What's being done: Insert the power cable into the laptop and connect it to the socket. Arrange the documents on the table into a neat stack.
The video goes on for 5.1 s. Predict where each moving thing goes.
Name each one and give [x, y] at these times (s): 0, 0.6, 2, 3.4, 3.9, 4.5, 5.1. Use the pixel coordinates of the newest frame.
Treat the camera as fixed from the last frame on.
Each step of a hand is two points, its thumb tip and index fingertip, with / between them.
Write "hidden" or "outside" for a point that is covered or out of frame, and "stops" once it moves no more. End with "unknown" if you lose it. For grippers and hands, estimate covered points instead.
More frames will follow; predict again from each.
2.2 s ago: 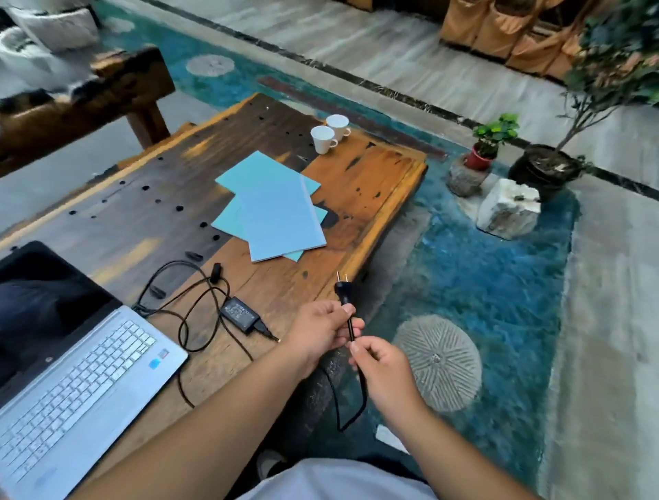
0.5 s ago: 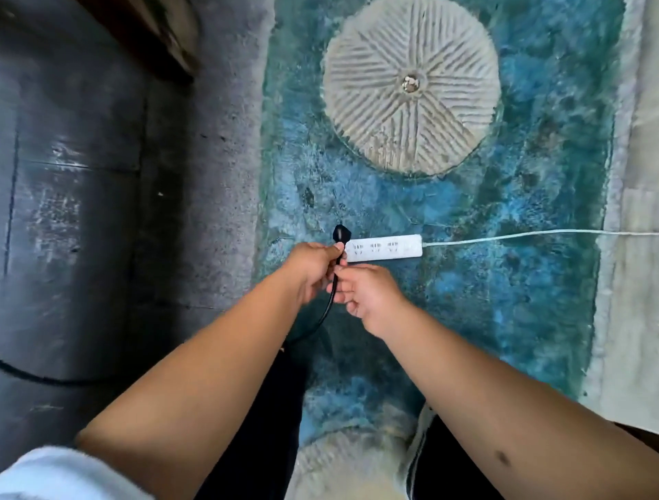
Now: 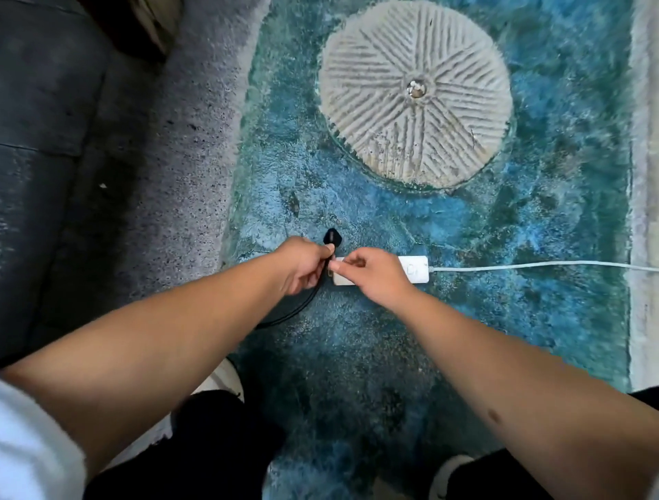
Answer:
black power cable plug: [332, 238] [346, 265] [338, 238] [334, 268] [341, 284] [341, 278] [341, 278]
white power strip: [396, 269] [373, 268] [362, 228] [359, 273] [362, 282] [372, 279] [372, 279]
left hand: [331, 248]/[331, 259] [343, 277]/[344, 286] [334, 251]/[342, 262] [333, 270]/[333, 286] [341, 278]/[330, 286] [375, 234]/[360, 179] [417, 189]/[383, 127]
right hand: [329, 264]/[341, 271] [379, 288]/[378, 260] [362, 248]/[375, 229] [354, 287]/[362, 267] [360, 292]/[358, 262] [378, 241]/[406, 202] [407, 206]/[446, 158]

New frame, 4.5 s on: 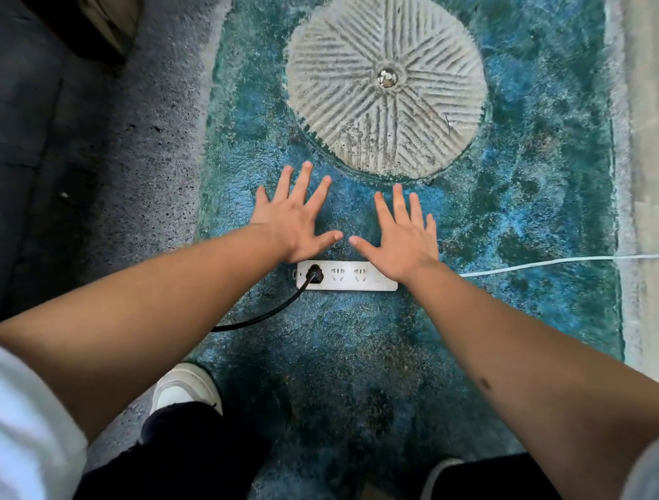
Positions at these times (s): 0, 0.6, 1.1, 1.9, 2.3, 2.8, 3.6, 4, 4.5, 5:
left hand: [344, 228]/[327, 171] [372, 174]/[338, 112] unknown
right hand: [350, 235]/[379, 193] [365, 193]/[409, 142] unknown

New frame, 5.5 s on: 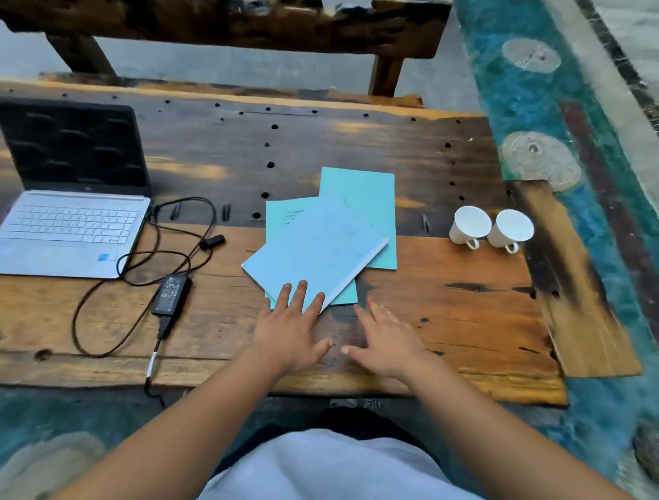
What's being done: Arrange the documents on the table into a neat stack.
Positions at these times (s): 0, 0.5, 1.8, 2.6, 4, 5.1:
light blue booklet with white spine: [315, 253] [315, 253] [296, 269] [281, 311] [272, 319] [238, 298]
green booklet with printed cover: [283, 216] [283, 216] [283, 216] [283, 216] [343, 220] [295, 321]
left hand: [332, 336]/[320, 288] [329, 308]/[325, 273] [281, 291]/[289, 270] [247, 334]/[245, 324] [234, 338]/[234, 330] [241, 329]/[240, 327]
right hand: [341, 345]/[356, 300] [347, 286]/[359, 263] [334, 285]/[339, 286] [343, 312]/[354, 301] [382, 226]/[381, 216] [285, 250]/[286, 245]

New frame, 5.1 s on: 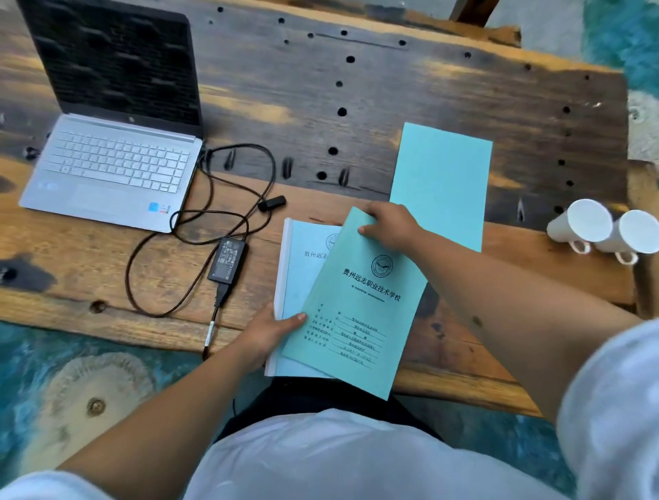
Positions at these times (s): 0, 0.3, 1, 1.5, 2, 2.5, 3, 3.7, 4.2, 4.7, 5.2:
light blue booklet with white spine: [299, 273] [294, 284] [281, 288] [279, 289] [277, 290] hidden hidden hidden hidden hidden hidden
green booklet with printed cover: [355, 304] [351, 307] [337, 297] [333, 298] [334, 300] [329, 299] [326, 280] [327, 255] stops
green booklet with printed cover: [441, 186] [441, 186] [441, 186] [441, 186] [441, 186] [441, 186] [441, 186] [441, 177] [442, 175] [460, 177] [461, 182]
left hand: [309, 317]/[301, 308] [301, 321]/[294, 309] [301, 325]/[297, 308] [301, 321]/[298, 307] [280, 301]/[300, 310] [296, 308]/[297, 308] [293, 290]/[289, 288] [294, 265]/[294, 266] stops
right hand: [361, 229]/[361, 222] [347, 250]/[353, 221] [374, 301]/[379, 280] [360, 312]/[376, 287] [380, 310]/[381, 305] [379, 306]/[373, 291] [399, 259]/[410, 251] [392, 243]/[387, 201] [397, 237]/[383, 220] [435, 226]/[430, 213] [500, 245]/[502, 220]

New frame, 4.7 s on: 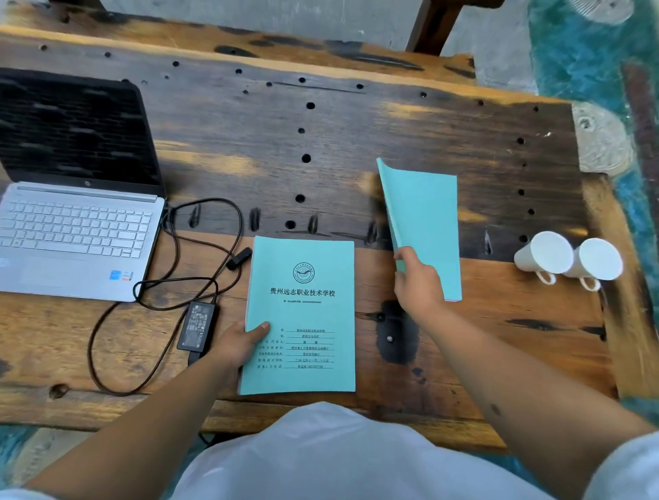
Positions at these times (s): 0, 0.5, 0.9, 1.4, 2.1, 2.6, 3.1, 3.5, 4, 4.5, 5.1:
green booklet with printed cover: [300, 314] [301, 316] [278, 319] [278, 318] [295, 384] [295, 384] [295, 384] [276, 342] [254, 294] [317, 230] [306, 308]
green booklet with printed cover: [423, 229] [420, 243] [359, 317] [358, 309] [334, 316] [310, 324] [306, 322] [298, 312] [305, 310] [314, 300] [314, 322]
left hand: [268, 322]/[270, 325] [268, 323]/[269, 325] [269, 326]/[269, 327] [260, 335]/[250, 317] [366, 278]/[360, 268] [274, 278]/[278, 274] [266, 324]/[262, 320] [259, 322]/[246, 306] [277, 303]/[269, 295] [269, 315]/[264, 288] [260, 332]/[258, 304]
right hand: [405, 273]/[399, 260] [466, 302]/[465, 277] [399, 371]/[401, 356] [389, 374]/[395, 356] [414, 280]/[406, 273] [353, 323]/[346, 311] [345, 320]/[339, 309] [345, 308]/[347, 297] [347, 315]/[347, 308] [350, 311]/[348, 290] [346, 337]/[355, 311]

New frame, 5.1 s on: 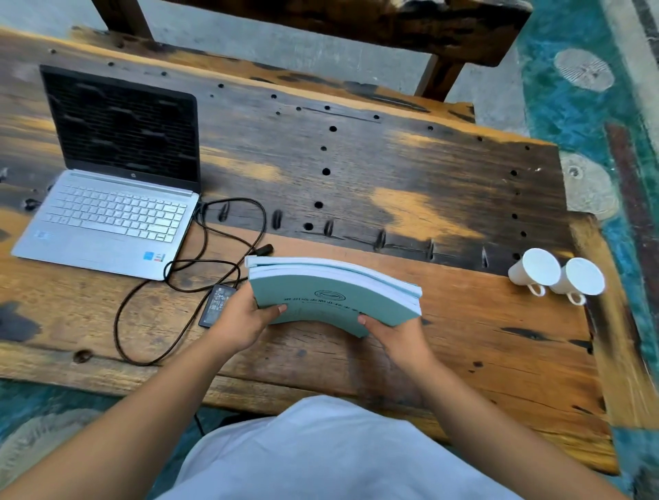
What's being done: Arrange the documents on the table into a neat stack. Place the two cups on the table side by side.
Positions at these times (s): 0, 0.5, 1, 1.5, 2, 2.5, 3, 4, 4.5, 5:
green booklet with printed cover: [335, 271] [336, 247] hidden hidden hidden hidden hidden hidden hidden hidden
green booklet with printed cover: [332, 301] [332, 287] [333, 263] [321, 254] [320, 253] [309, 251] stops
left hand: [283, 307]/[282, 283] [286, 301]/[285, 276] [297, 279]/[291, 265] [295, 255]/[288, 253] [279, 253]/[280, 253] [268, 253]/[268, 249] [280, 262]/[272, 243] [291, 336]/[279, 275] [376, 419]/[397, 353] outside
right hand: [359, 317]/[368, 294] [358, 316]/[362, 301] [363, 290]/[368, 272] [351, 266]/[353, 258] [359, 275]/[361, 268] [347, 275]/[345, 267] [344, 285]/[352, 250] [322, 360]/[358, 306] [387, 459]/[438, 423] outside

